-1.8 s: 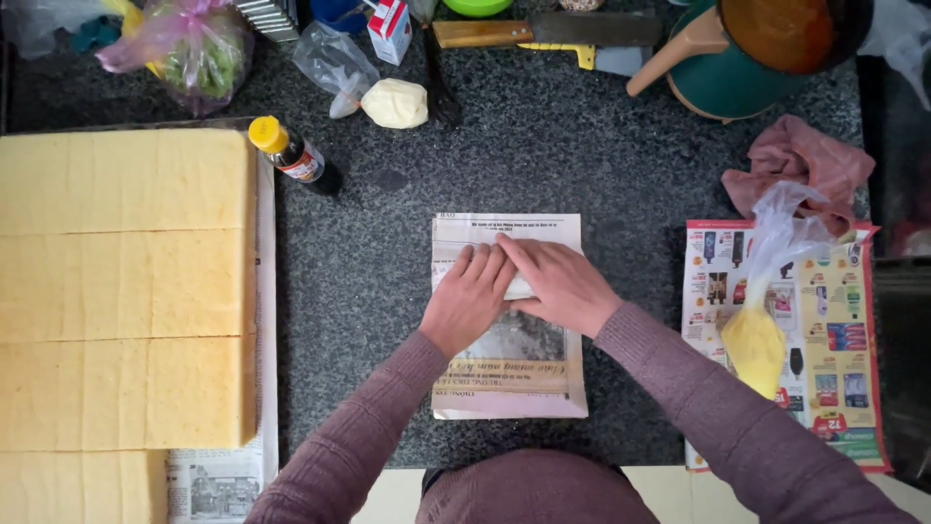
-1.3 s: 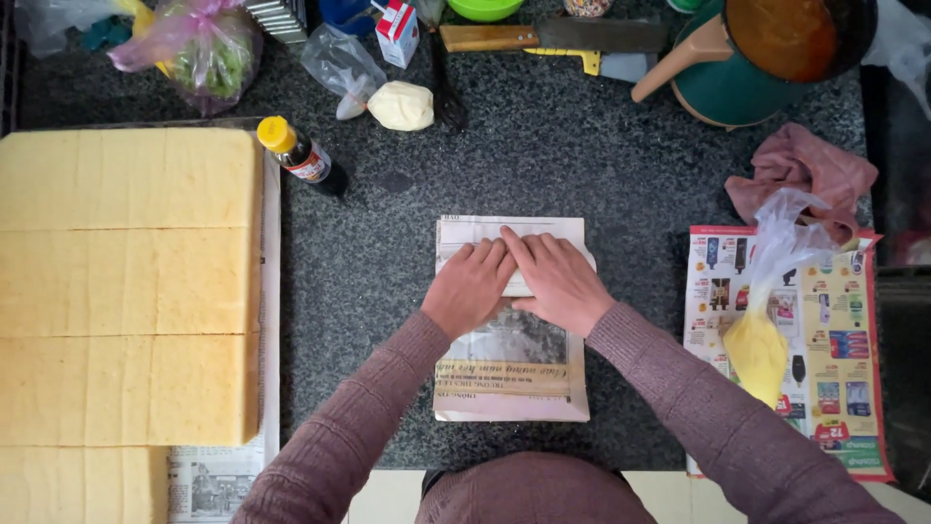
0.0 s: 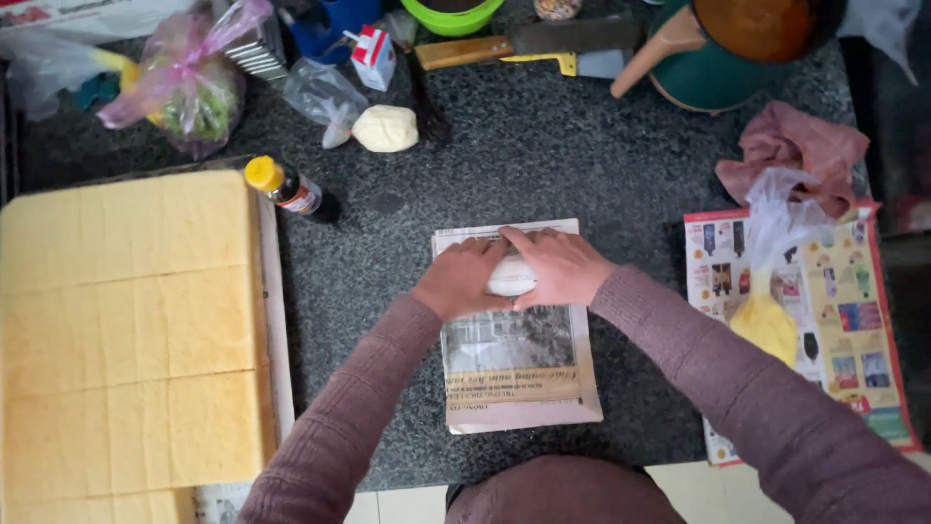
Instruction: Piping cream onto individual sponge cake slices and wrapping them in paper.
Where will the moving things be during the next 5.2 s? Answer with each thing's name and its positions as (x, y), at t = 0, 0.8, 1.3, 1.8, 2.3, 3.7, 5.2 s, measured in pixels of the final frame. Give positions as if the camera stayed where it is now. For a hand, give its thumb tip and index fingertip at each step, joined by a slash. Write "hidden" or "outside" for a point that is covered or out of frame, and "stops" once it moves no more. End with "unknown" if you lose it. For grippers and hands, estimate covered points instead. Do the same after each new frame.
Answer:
newspaper-wrapped cake roll: (509, 274) (512, 262) (510, 258) (505, 251) (510, 238) (522, 137) (522, 143)
left hand: (514, 307)/(505, 247) (523, 290)/(503, 221) (511, 276)/(480, 204) (498, 252)/(487, 206) (503, 260)/(521, 233) (519, 139)/(532, 121) (521, 154)/(543, 97)
right hand: (514, 308)/(505, 230) (521, 291)/(533, 229) (525, 272)/(546, 208) (522, 241)/(568, 188) (553, 277)/(572, 258) (529, 307)/(538, 299) (543, 264)/(537, 261)

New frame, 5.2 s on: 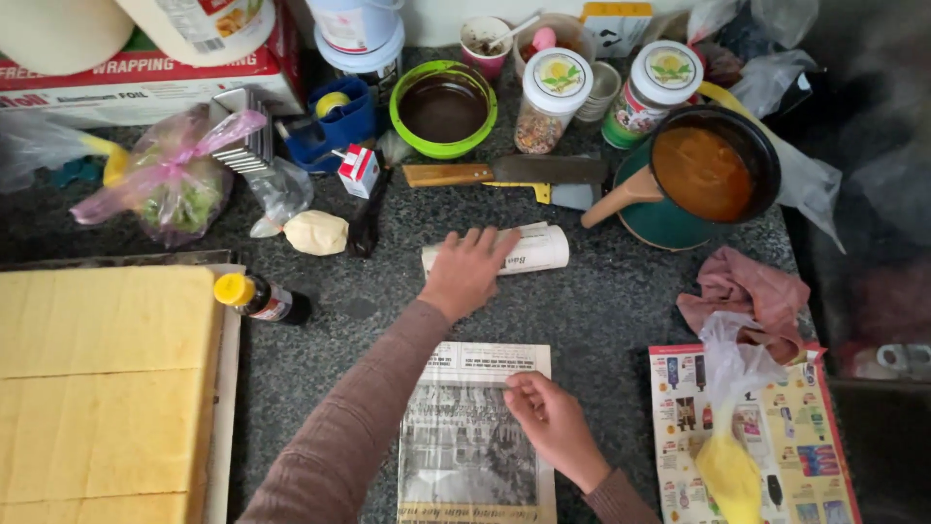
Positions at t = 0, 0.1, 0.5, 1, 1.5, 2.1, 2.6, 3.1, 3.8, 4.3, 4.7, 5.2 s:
newspaper-wrapped cake roll: (496, 253) (493, 250) (472, 226) (478, 206) stops
square sponge cake slice: hidden hidden hidden outside outside outside outside outside outside outside outside (492, 473)
left hand: (492, 276)/(515, 229) (486, 261)/(514, 227) (472, 250)/(498, 204) (402, 502)/(391, 466) outside outside outside outside outside outside outside (439, 502)/(411, 448)
right hand: (507, 394)/(502, 385) (508, 394)/(504, 387) (479, 435)/(481, 412) (548, 439)/(548, 418) (551, 495)/(563, 452) outside/(558, 495) outside outside outside outside outside (535, 471)/(545, 454)

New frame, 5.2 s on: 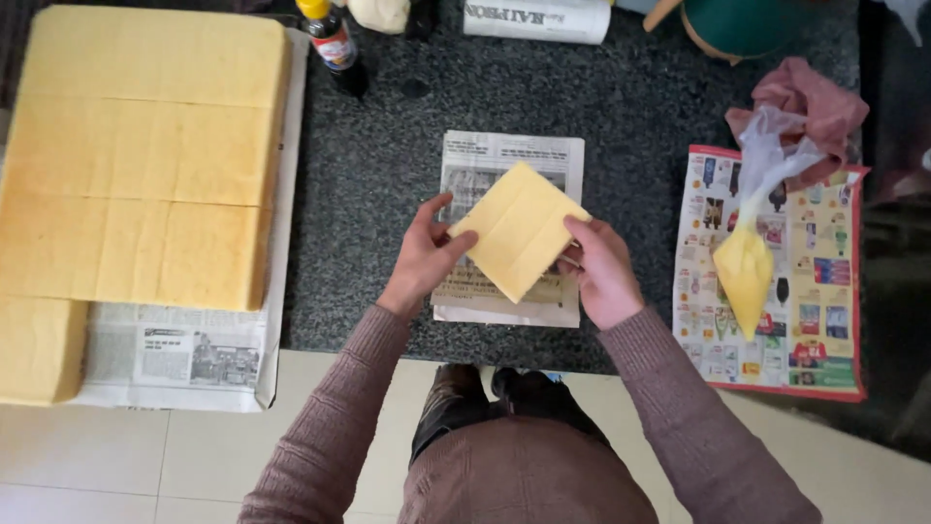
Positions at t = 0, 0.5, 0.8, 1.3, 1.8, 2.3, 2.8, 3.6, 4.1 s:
left hand: (472, 237)/(449, 202) (475, 243)/(453, 215) (477, 244)/(454, 216) (411, 204)/(428, 191) (499, 218)/(487, 192) (472, 197)/(477, 167) (403, 187)/(455, 166) (527, 182)/(541, 160) (553, 131)/(545, 108)
right hand: (562, 217)/(571, 217) (554, 223)/(563, 228) (550, 224)/(562, 228) (574, 233)/(588, 225) (572, 241)/(580, 228) (586, 246)/(590, 236) (583, 246)/(585, 233) (723, 210)/(730, 200) (785, 120)/(816, 79)

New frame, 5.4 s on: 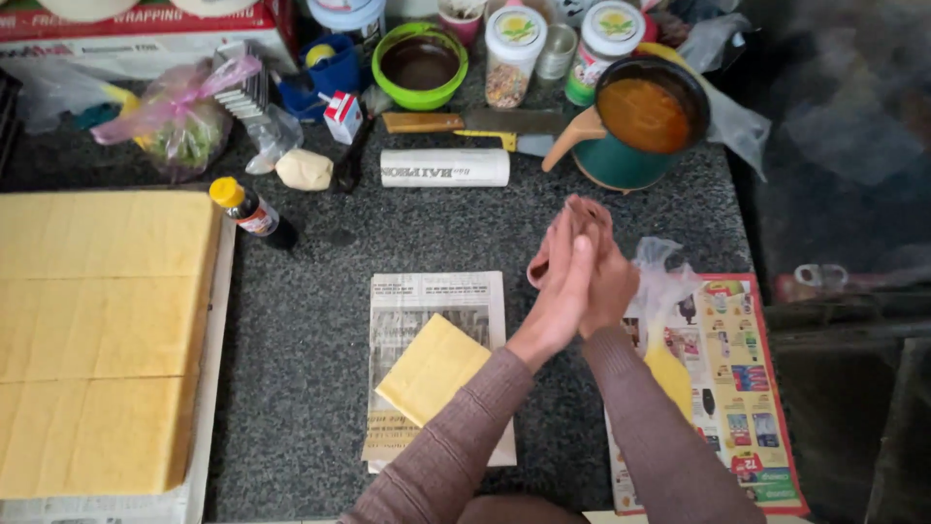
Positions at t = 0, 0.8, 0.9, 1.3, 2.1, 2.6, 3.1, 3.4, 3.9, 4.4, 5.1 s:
pink cloth: (572, 240) (696, 207) (686, 215) (704, 223) stops
piping bag of yellow cream: (666, 371) (666, 371) (666, 371) (666, 371) (666, 371) (668, 379) (672, 373) (609, 367) (538, 369) (571, 400) (471, 450)
left hand: (593, 234)/(568, 210) (371, 299)/(379, 283) (366, 309)/(373, 297) (378, 373)/(375, 360) (392, 384)/(379, 368) (359, 392)/(361, 371) (357, 403)/(361, 382) (492, 373)/(503, 344) (517, 381)/(537, 384) (558, 431)/(571, 386) (507, 426)/(543, 418)
right hand: (583, 236)/(587, 236) (707, 219)/(736, 210) (704, 227)/(719, 214) (525, 345)/(524, 350) (498, 347)/(498, 349) (640, 381)/(704, 348) (650, 385)/(683, 349) (590, 398)/(613, 334) (498, 382)/(509, 312) (598, 333)/(566, 403) (446, 292)/(442, 342)

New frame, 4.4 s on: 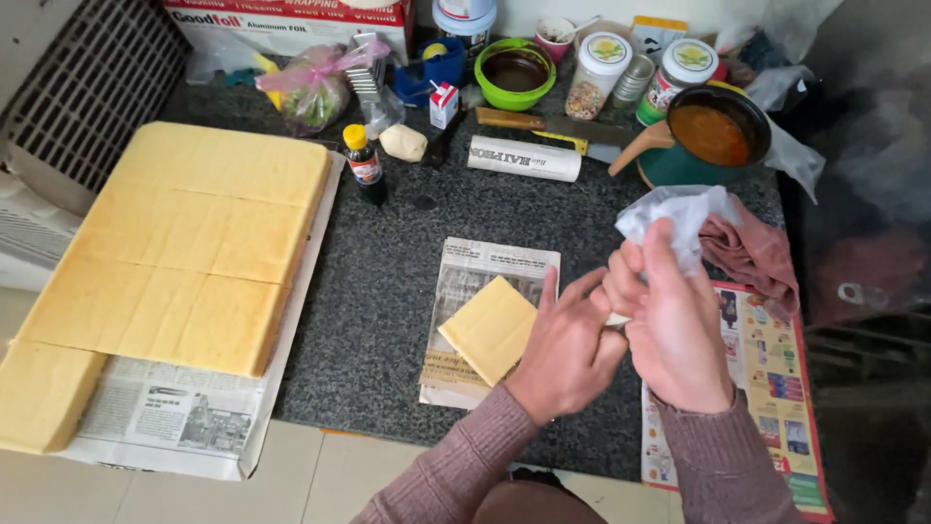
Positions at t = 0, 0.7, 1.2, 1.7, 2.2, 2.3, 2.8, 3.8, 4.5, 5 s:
piping bag of yellow cream: (626, 313) (535, 344) (498, 312) (466, 301) (488, 274) (488, 272) (494, 275) (451, 291) (447, 328) (426, 324)
left hand: (613, 332)/(627, 304) (589, 282)/(607, 305) (529, 310)/(528, 286) (440, 271)/(473, 308) (493, 268)/(502, 288) (497, 267)/(506, 292) (508, 270)/(509, 296) (430, 300)/(440, 305) (414, 317)/(421, 328) (367, 354)/(384, 329)
right hand: (671, 216)/(636, 272) (543, 199)/(527, 245) (485, 324)/(508, 313) (568, 356)/(611, 302) (573, 365)/(612, 298) (572, 365)/(613, 299) (574, 368)/(616, 302) (575, 362)/(616, 298) stops

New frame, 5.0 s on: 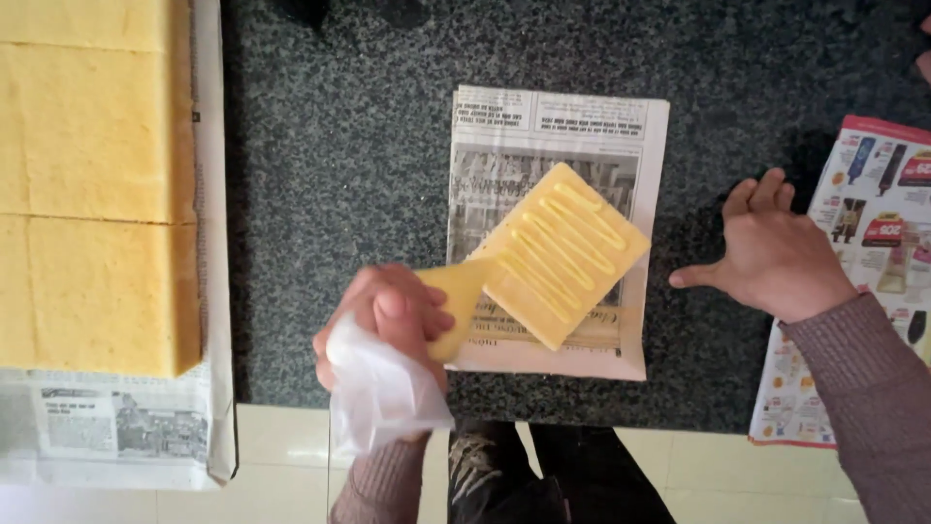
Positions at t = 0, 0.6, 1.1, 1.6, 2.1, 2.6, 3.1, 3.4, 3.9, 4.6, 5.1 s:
piping bag of yellow cream: (436, 306) (434, 332) outside outside outside stops
dark sauce bottle with yellow cap: (298, 9) (298, 9) (298, 9) (298, 9) (298, 9) outside (566, 57) (583, 89) (576, 92) (578, 104) (578, 104)
left hand: (340, 387)/(360, 347) (398, 322)/(445, 350) outside (815, 520)/(811, 389) (302, 63)/outside outside (601, 96)/(583, 5) (615, 131)/(598, 40) (609, 144)/(595, 53) (500, 358)/(511, 336) (507, 353)/(514, 340)
right hand: (669, 286)/(748, 176) (672, 284)/(754, 179) outside/(839, 404) (919, 341)/outside (725, 355)/(738, 338) (585, 368)/(588, 335) (576, 354)/(573, 340) (571, 357)/(568, 340) (565, 362)/(565, 341) (566, 354)/(570, 346) (562, 357)/(568, 354)

